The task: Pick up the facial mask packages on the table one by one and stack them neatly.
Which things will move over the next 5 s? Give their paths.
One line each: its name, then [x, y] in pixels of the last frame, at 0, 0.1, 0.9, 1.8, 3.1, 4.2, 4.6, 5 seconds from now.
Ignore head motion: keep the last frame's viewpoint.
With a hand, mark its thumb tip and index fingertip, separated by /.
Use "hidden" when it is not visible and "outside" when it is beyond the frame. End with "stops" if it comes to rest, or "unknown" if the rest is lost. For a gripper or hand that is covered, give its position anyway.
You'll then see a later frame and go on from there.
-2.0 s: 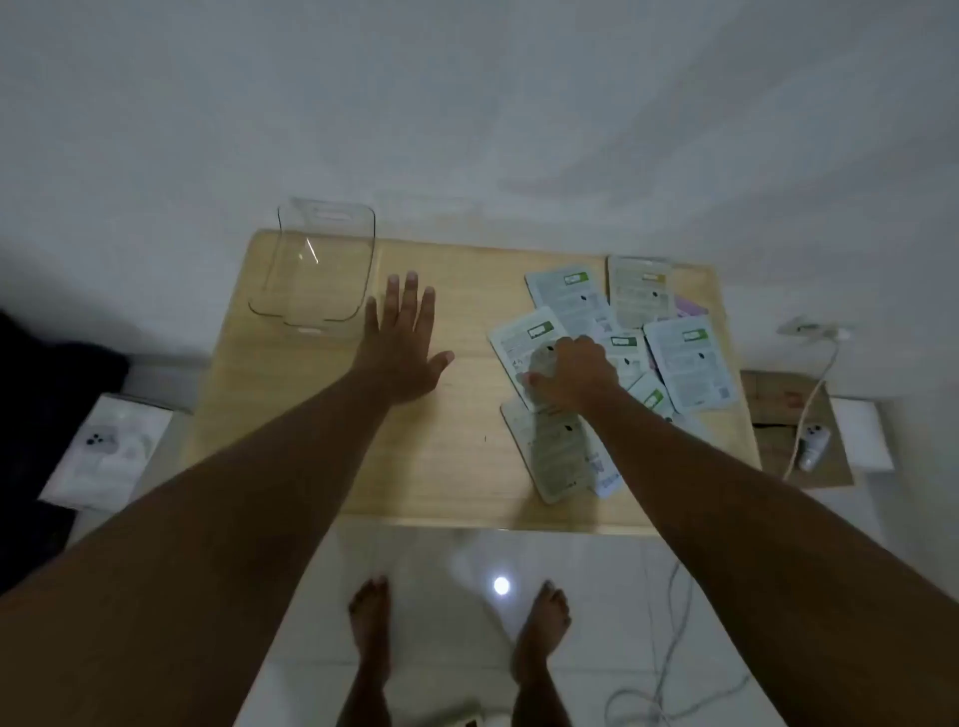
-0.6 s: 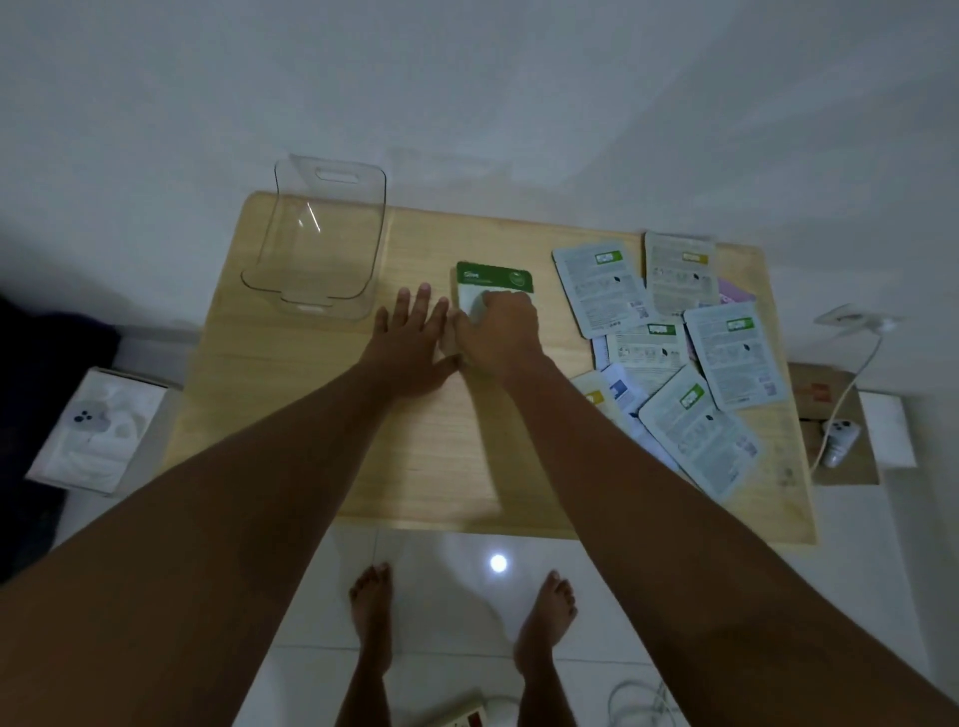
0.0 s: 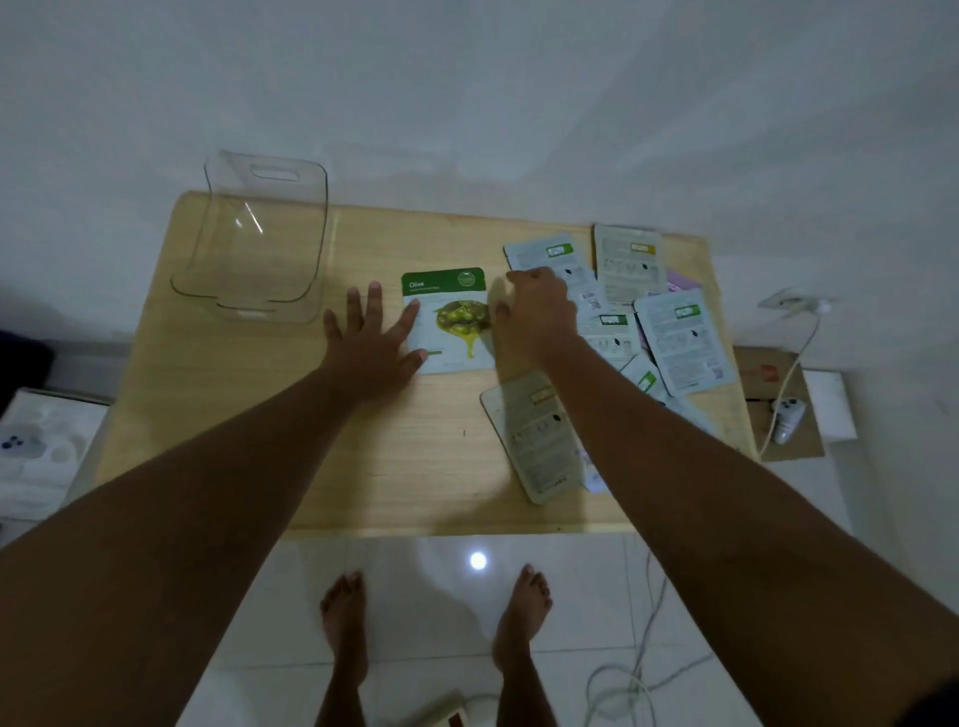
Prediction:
green cucumber mask packet: [554, 273] [550, 273] [492, 275] [455, 315] stops
green olive mask packet: [608, 337] [608, 337] [608, 337] [590, 336] [471, 325] stops
yellow honey mask packet: [629, 264] [629, 264] [629, 264] [629, 264] [629, 264] [627, 267] [611, 264] [525, 271]
right hand: [502, 302]/[511, 281] [529, 294]/[547, 267] [498, 285]/[498, 264] [603, 350]/[619, 327] [443, 287]/[445, 297] [597, 292]/[646, 270] [627, 259]/[632, 260] [514, 276]/[513, 269]

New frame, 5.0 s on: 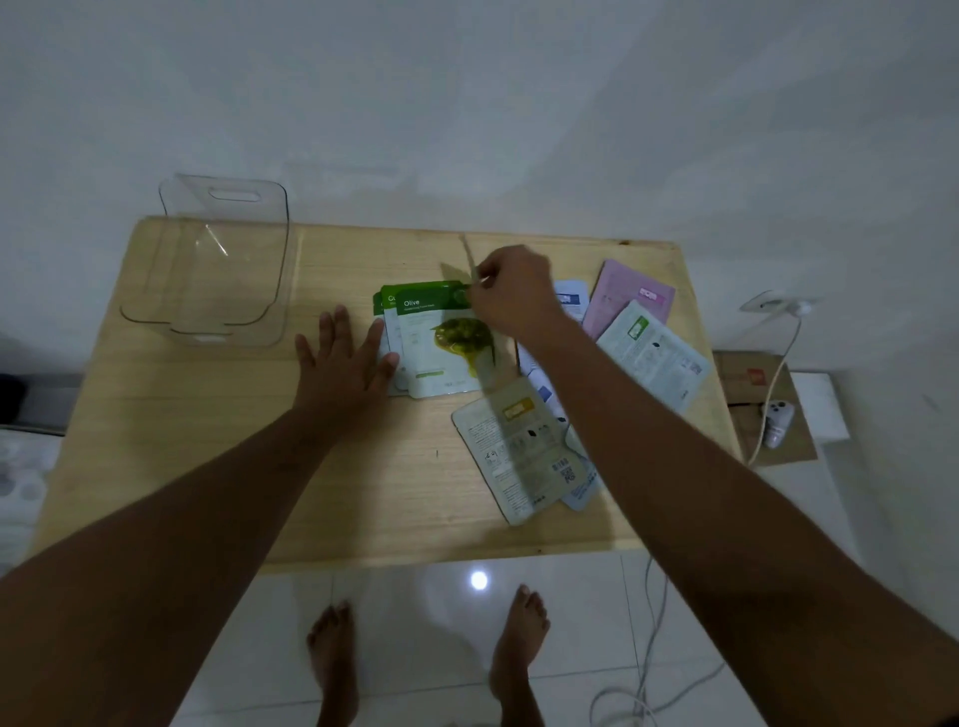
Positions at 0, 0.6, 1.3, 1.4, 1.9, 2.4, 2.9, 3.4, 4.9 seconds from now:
yellow honey mask packet: [475, 282] [441, 341] [466, 346] [466, 346] [466, 346] [466, 346] [466, 346] [466, 346] hidden
blue blueberry mask packet: [563, 318] [563, 318] [527, 314] [525, 317] [512, 285] [418, 328] [405, 334] stops
green aloe vera mask packet: [656, 357] [656, 357] [656, 357] [656, 357] [656, 357] [656, 357] [671, 358] [628, 333] [436, 332]
right hand: [479, 289]/[479, 281] [451, 321]/[449, 317] [511, 343]/[542, 318] [507, 343]/[559, 312] [518, 292]/[517, 273] [389, 328]/[407, 329] [581, 318]/[599, 319] [605, 337]/[611, 289] [453, 305]/[463, 300]

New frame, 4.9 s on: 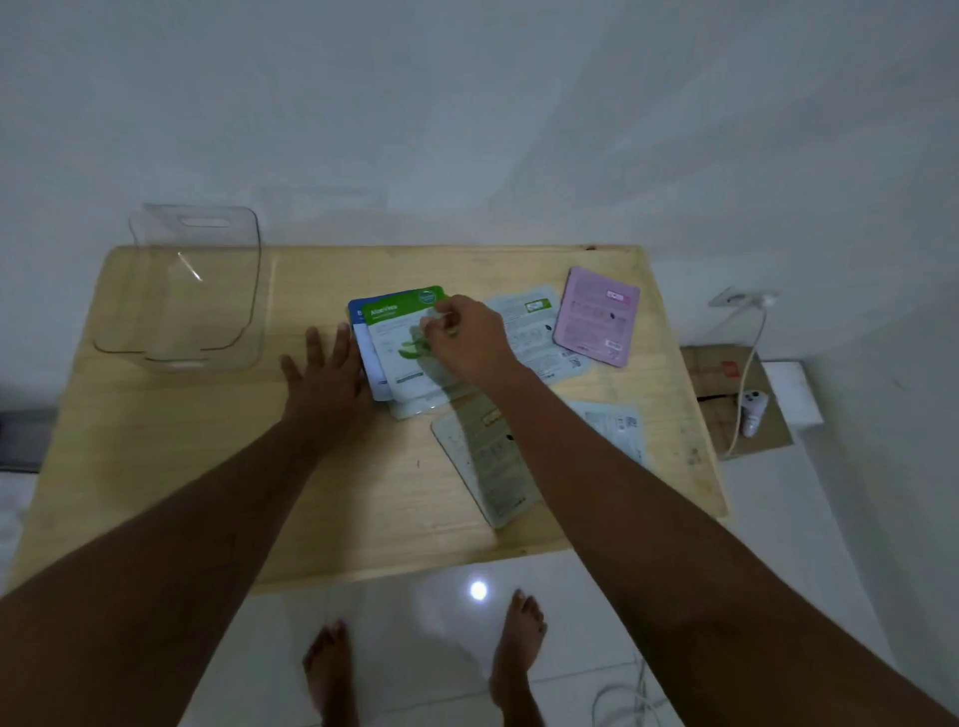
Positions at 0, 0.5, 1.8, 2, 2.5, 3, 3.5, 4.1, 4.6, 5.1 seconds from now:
green aloe vera mask packet: [412, 345] [373, 319] [373, 319] [373, 319] [373, 319] [373, 319] hidden hidden hidden hidden
pink pomegranate mask packet: [596, 316] [605, 312] [409, 326] [389, 349] stops
green cucumber mask packet: [536, 334] [536, 334] [536, 334] [536, 334] [524, 329] [525, 322] [415, 311] [416, 343] stops
yellow honey mask packet: [487, 457] [487, 457] [487, 457] [487, 457] [487, 457] [487, 457] [487, 457] [487, 457] [491, 488] [508, 436]
right hand: [426, 318]/[437, 312] [582, 341]/[631, 327] [374, 366]/[407, 336] [448, 334]/[484, 285] [501, 351]/[555, 316] [544, 312]/[543, 306] [407, 314]/[403, 313] [453, 390]/[474, 357] [470, 471]/[510, 416] [515, 383]/[513, 390]

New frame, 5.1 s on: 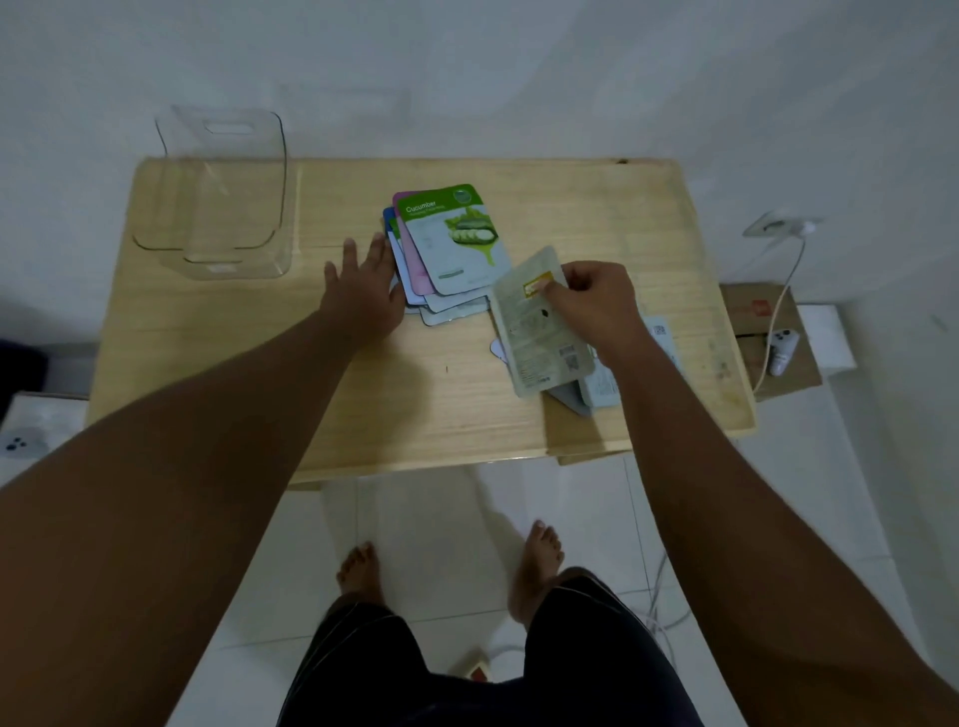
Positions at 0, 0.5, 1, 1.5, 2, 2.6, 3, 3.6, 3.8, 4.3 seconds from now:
yellow honey mask packet: [539, 321] [481, 219] [448, 235] [458, 236] [458, 236] [458, 236] hidden hidden hidden hidden
blue blueberry mask packet: [557, 390] [557, 390] [557, 390] [542, 340] [549, 322] [516, 213] [442, 240] [455, 238] stops
green aloe vera mask packet: [622, 367] [622, 367] [622, 367] [622, 367] [622, 367] [622, 367] [622, 367] [622, 367] [609, 389] [611, 371]
right hand: [544, 284]/[542, 291] [474, 197]/[475, 187] [432, 209]/[440, 219] [526, 359]/[561, 297] [571, 287]/[571, 289] [516, 179]/[518, 179] [392, 215]/[429, 224] [542, 361]/[537, 299] [581, 404]/[562, 334] [567, 364]/[593, 339]

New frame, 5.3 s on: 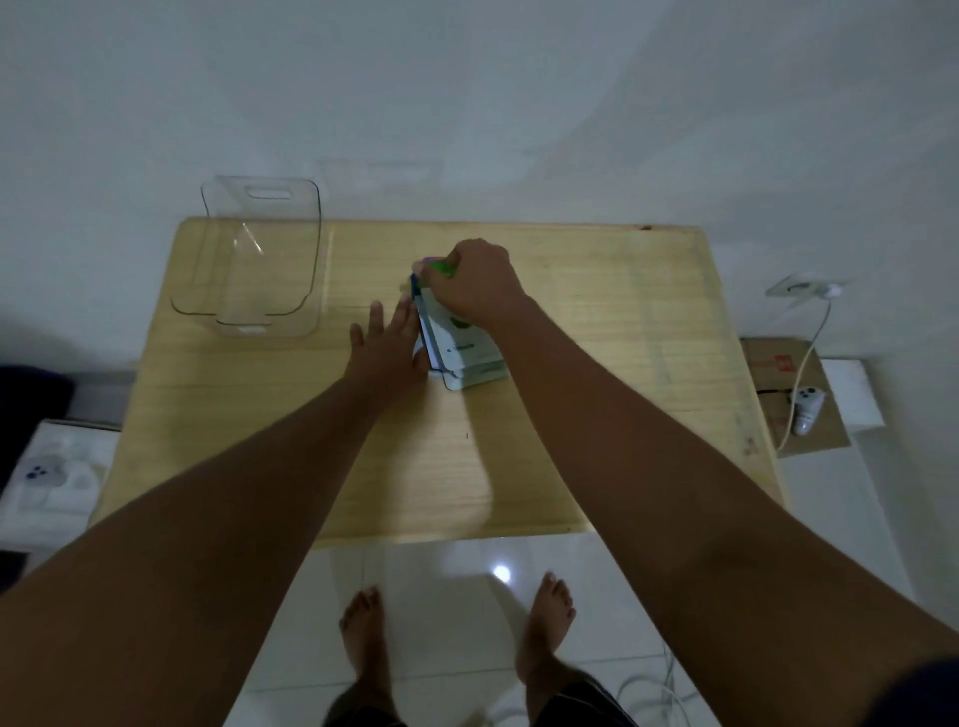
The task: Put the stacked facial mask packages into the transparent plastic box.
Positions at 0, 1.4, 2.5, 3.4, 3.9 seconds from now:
blue blueberry mask packet: hidden [463, 260] hidden [230, 97] [250, 182]
green aloe vera mask packet: [465, 312] [458, 308] [424, 279] [165, 140] [176, 211]
left hand: [423, 351]/[415, 303] [438, 323]/[432, 323] [434, 295]/[425, 280] [217, 170]/[183, 139] [229, 226]/[206, 184]
right hand: [421, 263]/[452, 278] [456, 313]/[482, 310] [421, 256]/[428, 269] [223, 161]/[265, 128] [233, 219]/[271, 168]

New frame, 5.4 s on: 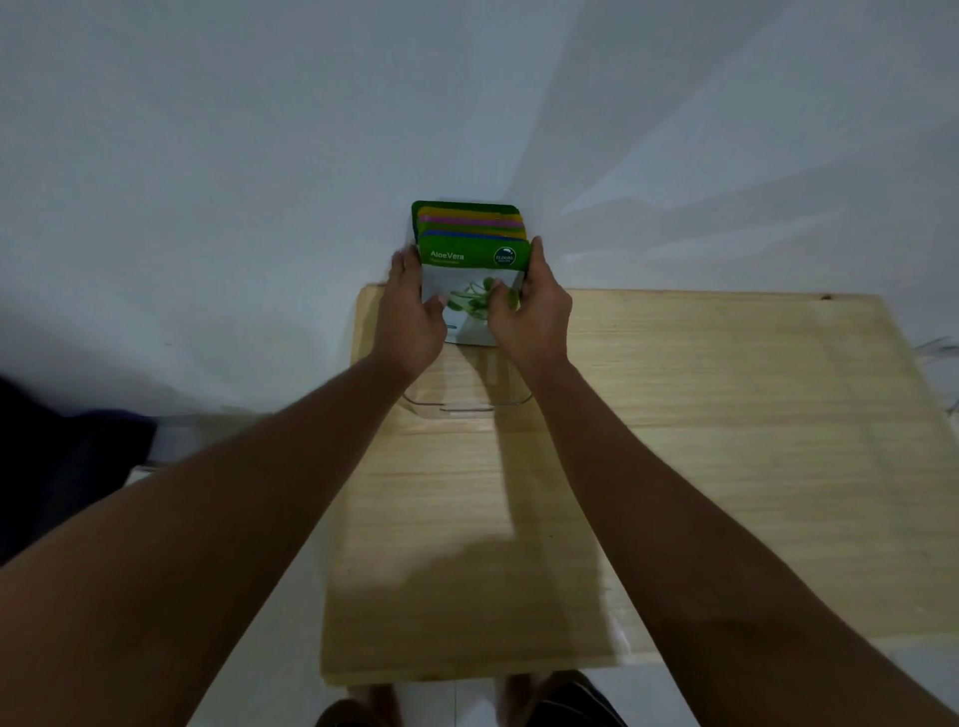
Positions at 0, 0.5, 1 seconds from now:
left hand: [442, 298]/[423, 252] [417, 244]/[417, 256] [418, 252]/[451, 253]

